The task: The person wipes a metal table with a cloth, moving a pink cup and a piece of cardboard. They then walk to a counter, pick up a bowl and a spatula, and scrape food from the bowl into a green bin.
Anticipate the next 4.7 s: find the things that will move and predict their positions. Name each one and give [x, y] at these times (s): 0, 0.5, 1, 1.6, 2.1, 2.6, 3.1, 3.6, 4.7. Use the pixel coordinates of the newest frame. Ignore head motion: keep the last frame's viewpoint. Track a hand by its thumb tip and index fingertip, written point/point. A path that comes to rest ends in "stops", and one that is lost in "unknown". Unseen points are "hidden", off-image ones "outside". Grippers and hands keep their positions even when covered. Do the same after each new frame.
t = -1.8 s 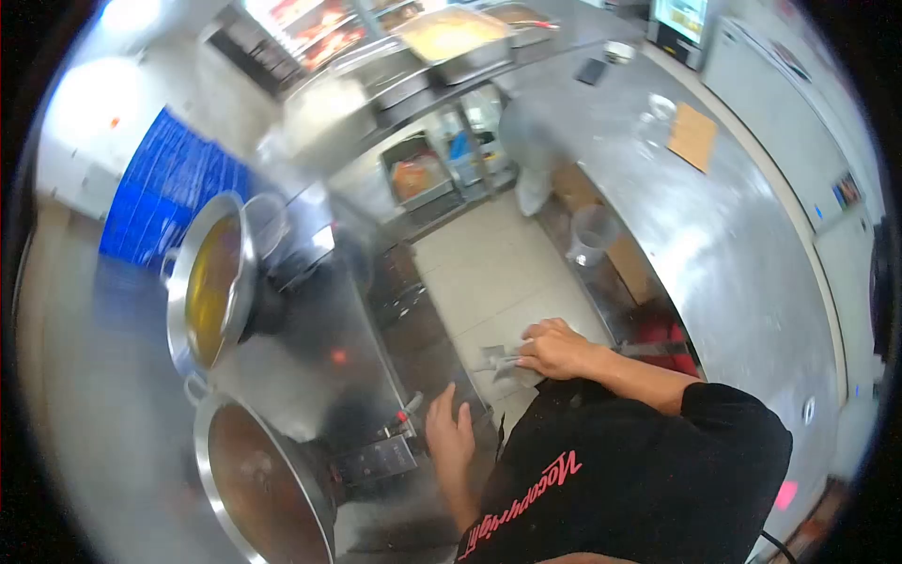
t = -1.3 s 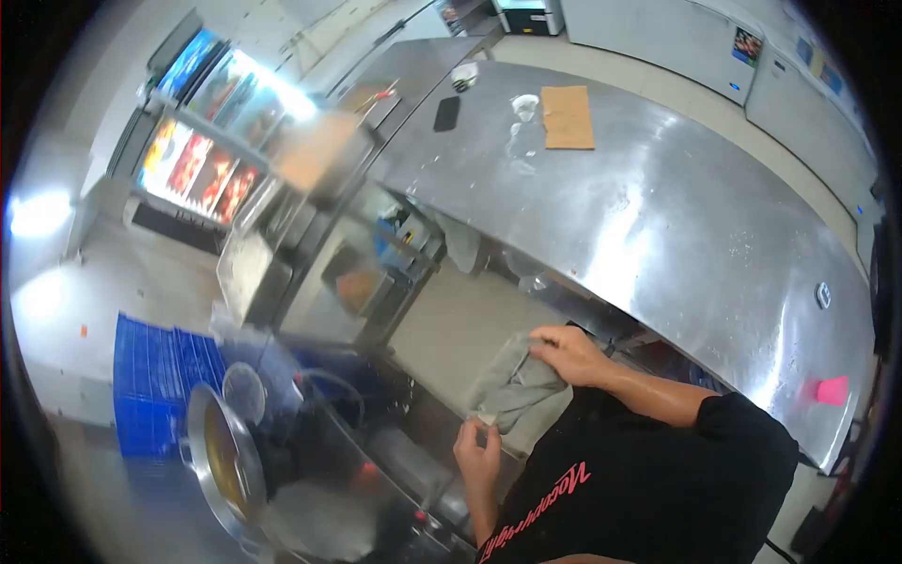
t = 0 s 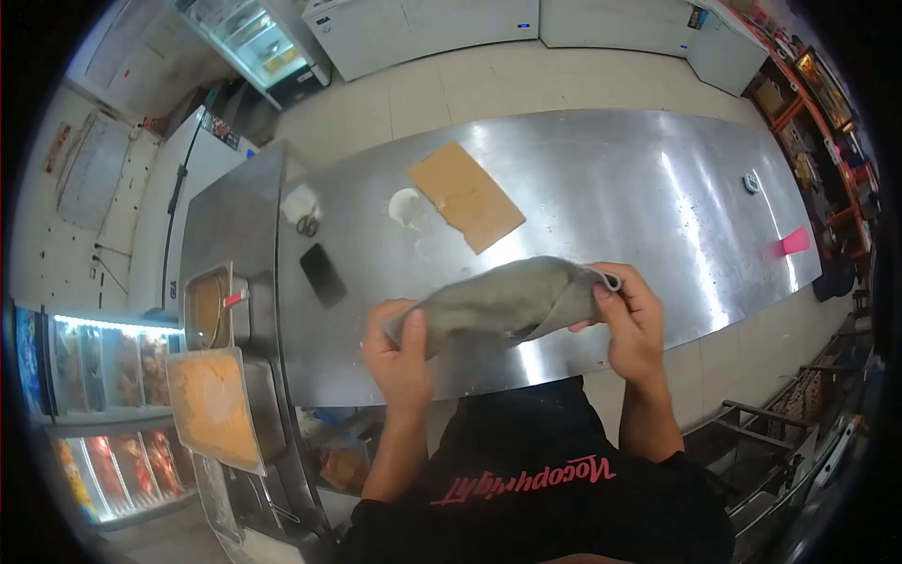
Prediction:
grey cleaning cloth: [503, 300] [463, 375] [448, 375] [509, 349] [525, 352] [605, 373] [607, 373] [510, 366] [466, 267]
brown cardboard piece: [467, 196] [467, 196] [467, 196] [467, 196] [467, 196] [459, 184] [454, 189] [289, 397] [289, 390]
left hand: [413, 314]/[413, 314] [458, 406]/[444, 323] [414, 344]/[422, 333] [443, 350]/[464, 321] [518, 356]/[508, 329] [527, 206]/[471, 188] [493, 231]/[447, 203] [349, 436]/[304, 417] [322, 446]/[289, 421]
right hand: [592, 295]/[585, 263] [486, 384]/[471, 360] [555, 438]/[513, 410] [530, 365]/[522, 334] [530, 342]/[523, 325] [610, 364]/[605, 353] [612, 390]/[607, 386] [515, 371]/[500, 336] [464, 278]/[469, 252]

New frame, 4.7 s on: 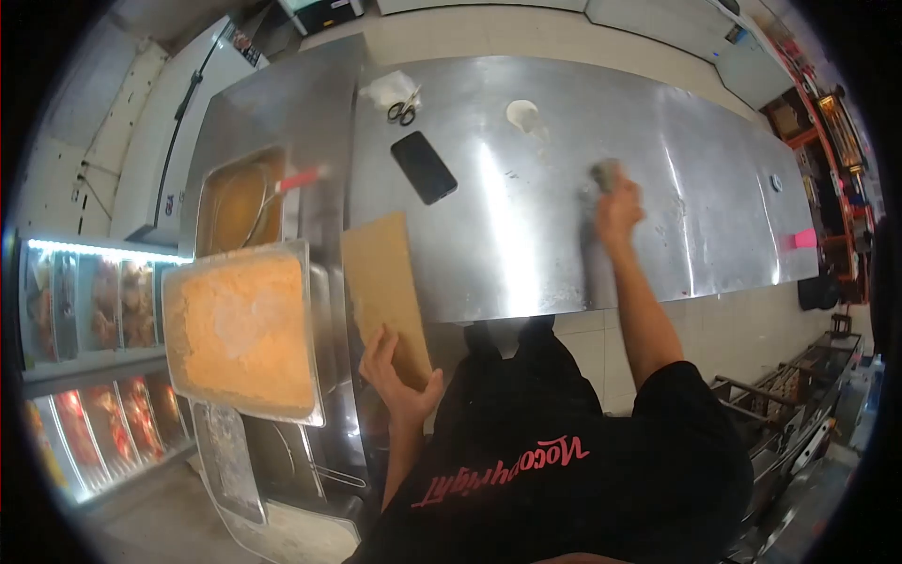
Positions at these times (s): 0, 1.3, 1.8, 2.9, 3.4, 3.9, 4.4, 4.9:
grey cleaning cloth: [606, 179] [582, 258] [549, 292] [640, 193] [533, 226] [664, 152] [587, 139] [691, 131]
brown cardboard piece: [385, 296] [388, 263] stops
left hand: [438, 369]/[393, 337] [429, 314]/[396, 288] [418, 298]/[390, 283] [546, 313]/[537, 292] [528, 312]/[533, 291] [523, 310]/[534, 293] [530, 318]/[534, 294] [550, 279]/[523, 286]
right hand: [601, 190]/[612, 166] [589, 273]/[579, 256] [551, 311]/[543, 283] [647, 198]/[639, 196] [545, 232]/[531, 218] [669, 162]/[672, 146] [597, 151]/[586, 136] [693, 131]/[687, 130]

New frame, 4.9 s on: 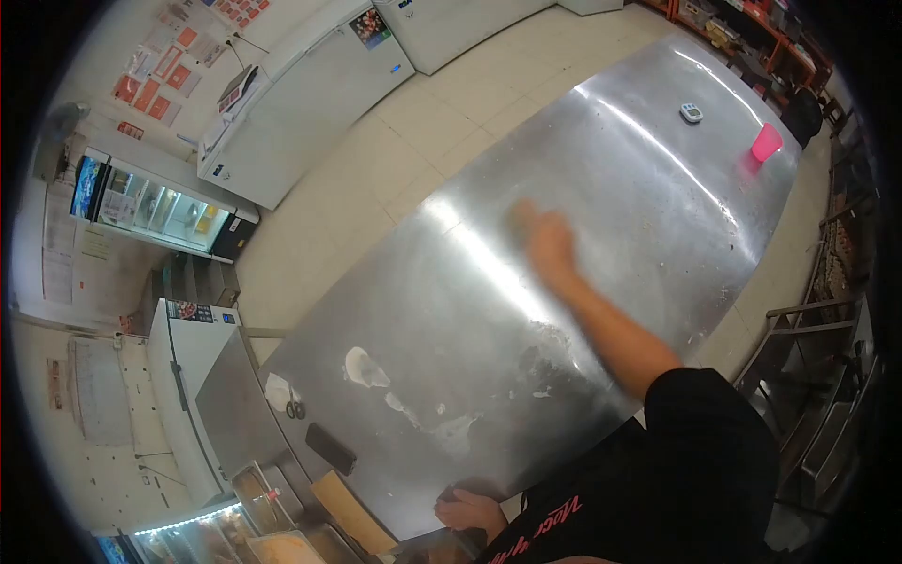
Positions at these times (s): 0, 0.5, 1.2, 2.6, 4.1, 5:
grey cleaning cloth: [523, 220] [476, 187] [416, 204] [507, 327] [556, 432] [707, 227]
right hand: [522, 223]/[521, 219] [492, 195]/[479, 184] [432, 213]/[419, 203] [531, 329]/[518, 320] [571, 436]/[555, 429] [715, 241]/[702, 228]

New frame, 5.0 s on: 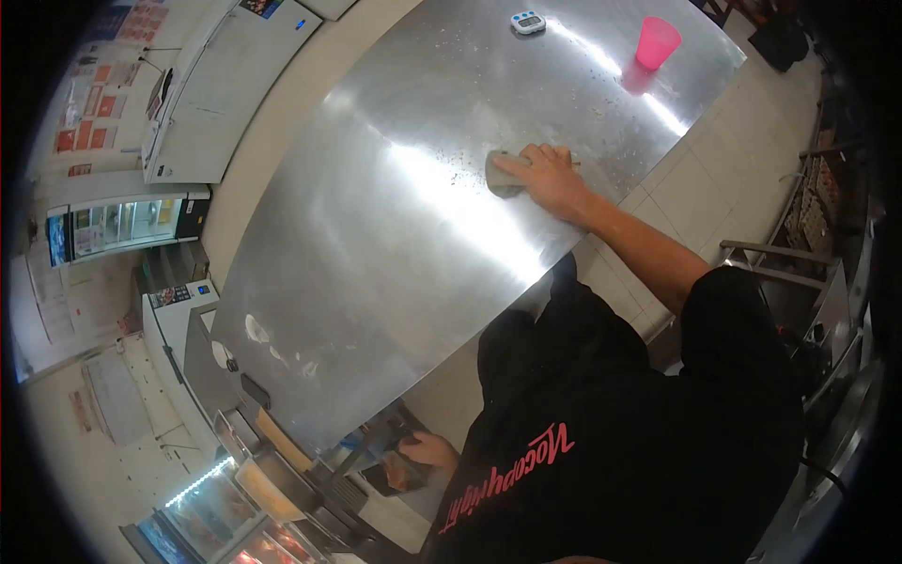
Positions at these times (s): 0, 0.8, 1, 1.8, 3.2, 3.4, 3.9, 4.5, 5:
grey cleaning cloth: [505, 173] [542, 144] [519, 203] [513, 213] hidden hidden hidden hidden [479, 271]
pink plastic cup: [655, 44] [655, 44] [655, 44] [655, 44] outside hidden hidden hidden [313, 291]
left hand: [412, 435]/[402, 439] [449, 420]/[453, 419] [396, 400]/[404, 394] [659, 84]/[608, 36] [562, 39]/outside unknown
right hand: [521, 189]/[492, 177] [565, 155]/[537, 140] [548, 206]/[518, 197] [532, 227]/[526, 202] [533, 233]/[515, 216] [533, 242]/[508, 219] [533, 247]/[508, 224] [533, 245]/[507, 224] [501, 274]/[474, 259]

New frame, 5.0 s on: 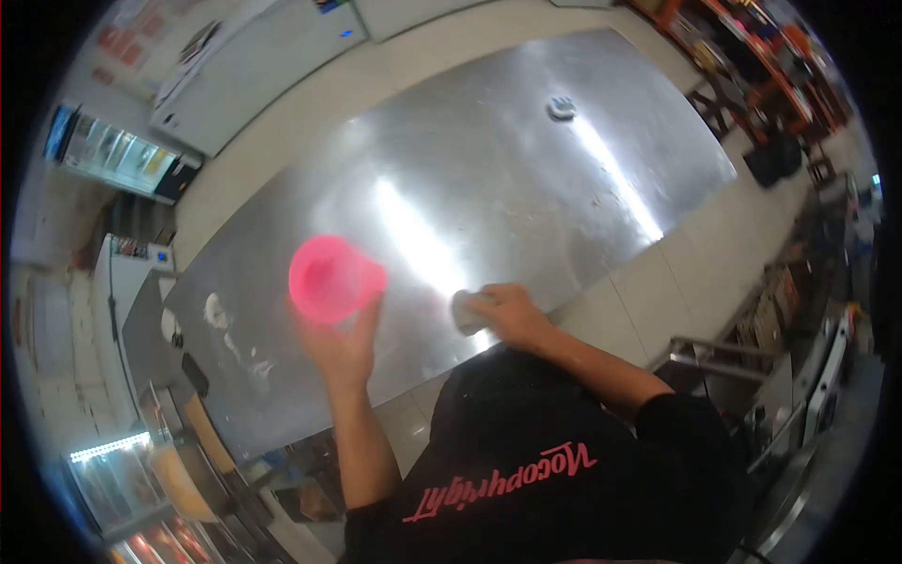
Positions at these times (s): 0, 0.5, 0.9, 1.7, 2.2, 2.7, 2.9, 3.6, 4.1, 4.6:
grey cleaning cloth: [469, 312] [570, 195] [405, 328] [373, 266] [472, 151] [521, 154] [481, 258] [642, 162] [583, 184] [466, 273]
pink plastic cup: [335, 279] [326, 328] stops
left hand: [370, 297]/[319, 269] [344, 327]/[311, 326] [366, 373]/[337, 368] [370, 372]/[348, 363] [368, 372]/[349, 363] [369, 366]/[350, 361] [369, 365]/[349, 360] [369, 367]/[347, 361] [364, 374]/[348, 364] [364, 376]/[350, 365]
right hand: [488, 319]/[468, 299] [567, 215]/[563, 196] [421, 323]/[406, 318] [393, 262]/[383, 257] [472, 164]/[470, 158] [522, 167]/[517, 153] [501, 259]/[490, 252] [642, 179]/[638, 169] [590, 189]/[586, 185] [483, 265]/[471, 264]

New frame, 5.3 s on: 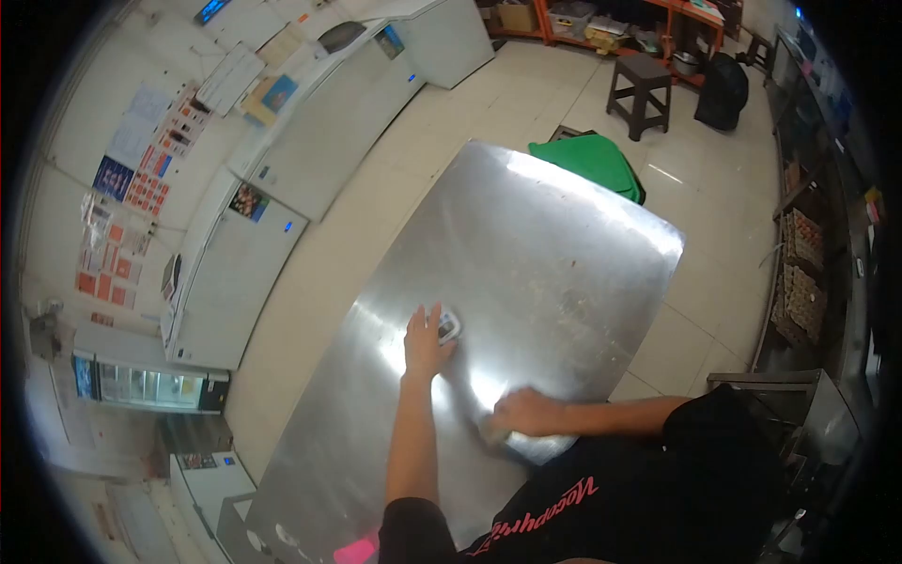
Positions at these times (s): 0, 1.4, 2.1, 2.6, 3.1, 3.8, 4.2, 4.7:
grey cleaning cloth: [493, 426] [386, 408] [389, 357] [403, 277] [337, 506] [404, 285] [388, 258] [459, 143]
white digital kitchen timer: [445, 326] [398, 503] [397, 504] [397, 504] [399, 504] [394, 505] [393, 496] [393, 496]
left hand: [449, 343]/[436, 309] [408, 500]/[382, 507] [407, 499]/[381, 505] [407, 499]/[382, 506] [411, 499]/[385, 505] [407, 502]/[386, 506] [418, 513]/[398, 520] [481, 445]/[461, 454]
right hand: [502, 420]/[500, 415] [398, 414]/[391, 409] [396, 361]/[393, 352] [405, 278]/[406, 269] [339, 500]/[333, 499] [408, 289]/[409, 287] [398, 261]/[391, 256] [470, 148]/[460, 138]

